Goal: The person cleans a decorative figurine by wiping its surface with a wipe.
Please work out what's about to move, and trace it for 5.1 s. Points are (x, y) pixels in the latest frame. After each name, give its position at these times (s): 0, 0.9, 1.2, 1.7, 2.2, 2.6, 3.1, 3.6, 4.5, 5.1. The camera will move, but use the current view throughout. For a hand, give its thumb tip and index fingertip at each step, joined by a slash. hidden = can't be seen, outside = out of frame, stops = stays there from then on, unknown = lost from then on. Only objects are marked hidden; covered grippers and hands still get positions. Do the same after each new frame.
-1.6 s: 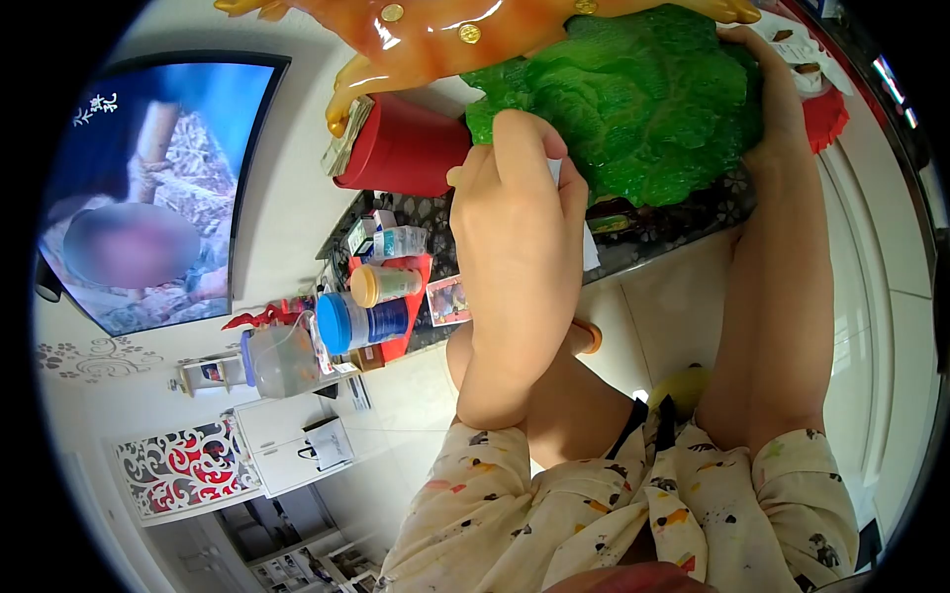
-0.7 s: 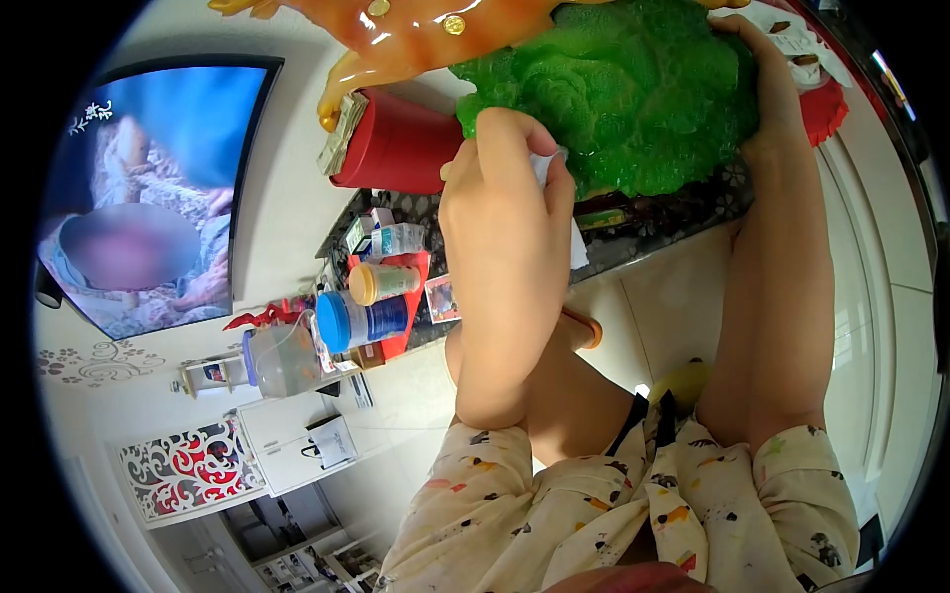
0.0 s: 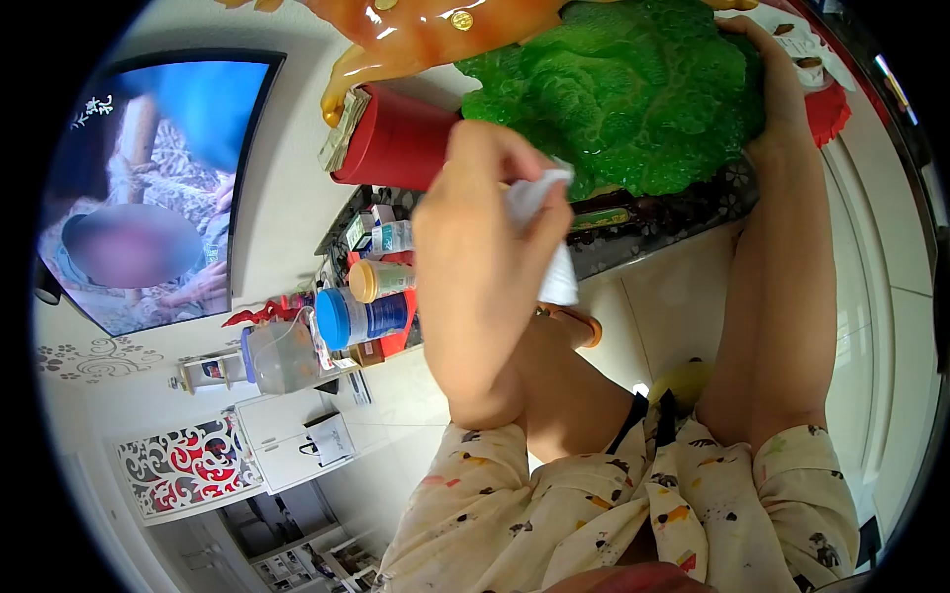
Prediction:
white wipe: (549, 225) (572, 210) (537, 201) (564, 210) (530, 233) (585, 220) (585, 210) (562, 222) (599, 209) (617, 234)
left hand: (549, 184)/(517, 163) (563, 167)/(535, 157) (512, 152)/(481, 155) (554, 161)/(526, 157) (512, 173)/(475, 177) (577, 175)/(546, 165) (578, 165)/(542, 160) (550, 167)/(508, 159) (588, 172)/(557, 175) (588, 179)/(575, 187)

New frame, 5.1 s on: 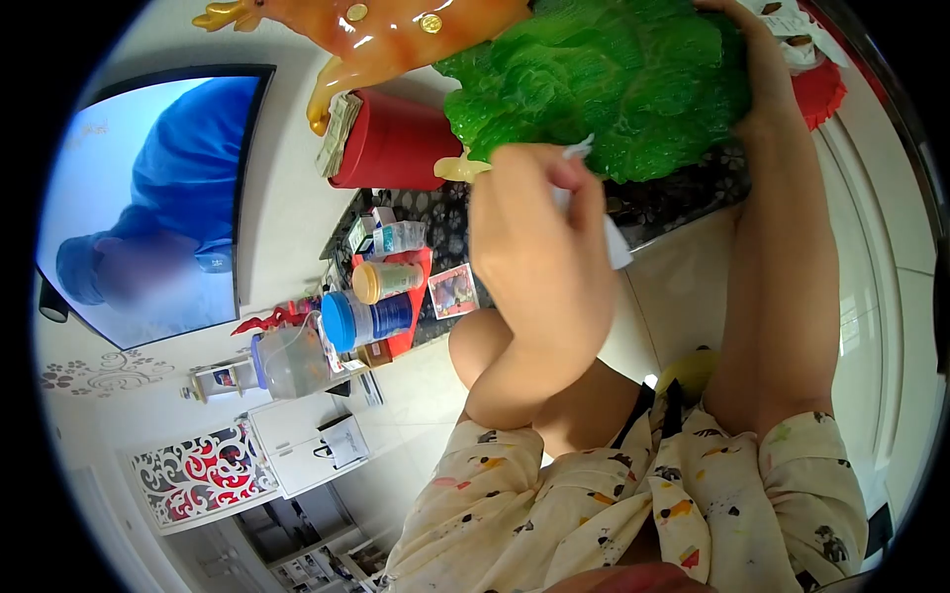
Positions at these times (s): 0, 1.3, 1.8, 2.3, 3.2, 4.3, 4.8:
white wipe: (603, 219) (534, 206) (567, 198) (570, 196) (575, 210) (590, 224) (587, 233)
left hand: (570, 165)/(554, 173) (530, 162)/(480, 155) (555, 146)/(499, 153) (558, 147)/(507, 142) (557, 152)/(511, 146) (575, 163)/(521, 148) (562, 171)/(513, 168)

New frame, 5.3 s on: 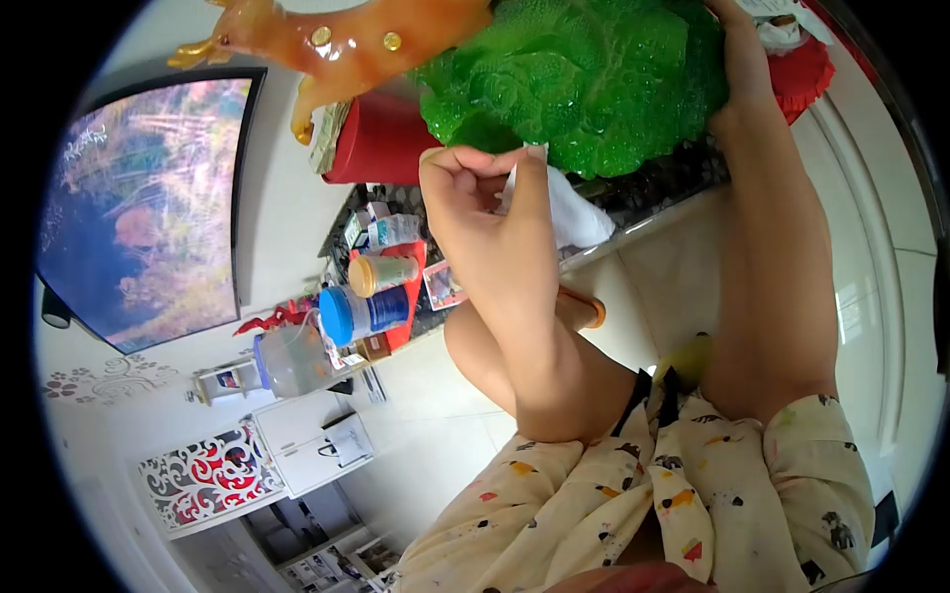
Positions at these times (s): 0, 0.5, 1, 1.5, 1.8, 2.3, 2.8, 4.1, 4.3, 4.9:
white wipe: (566, 206) (582, 208) (548, 192) (532, 271) (520, 287) (585, 285) (575, 272) (621, 160) (623, 163) (565, 236)
left hand: (530, 145)/(481, 155) (523, 151)/(487, 166) (430, 163)/(429, 157) (453, 192)/(445, 175) (441, 204)/(475, 182) (593, 275)/(557, 208) (554, 251)/(549, 231) (620, 181)/(605, 154) (612, 179)/(606, 158) (526, 212)/(521, 199)

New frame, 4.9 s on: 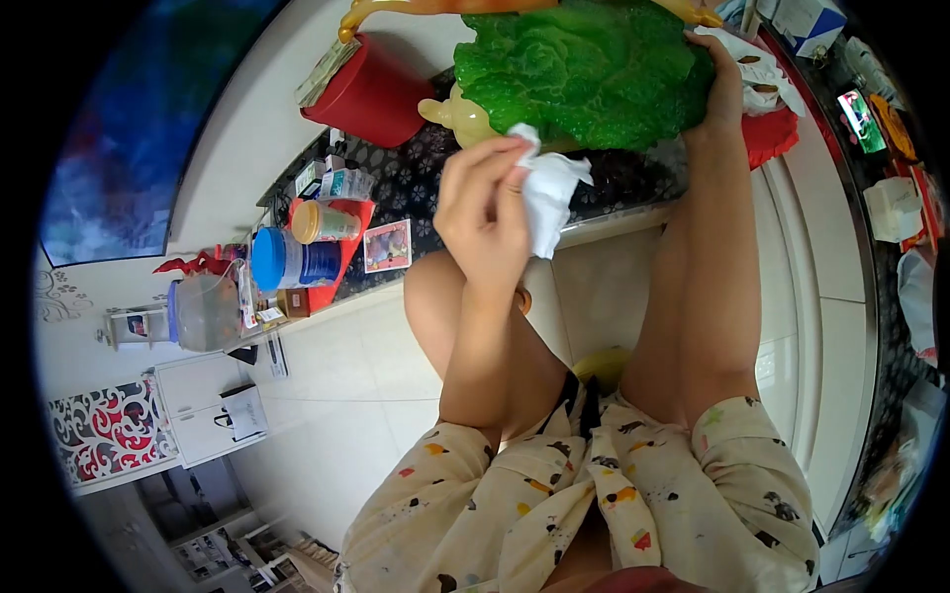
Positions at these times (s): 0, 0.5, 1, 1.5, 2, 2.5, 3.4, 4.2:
white wipe: (548, 190) (615, 183) (634, 148) (630, 146) (637, 146) (637, 197) (625, 169) (614, 217)
left hand: (519, 163)/(521, 149) (596, 172)/(596, 157) (606, 144)/(606, 133) (604, 147)/(598, 142) (593, 159)/(596, 149) (614, 184)/(610, 175) (603, 159)/(593, 151) (592, 184)/(583, 176)

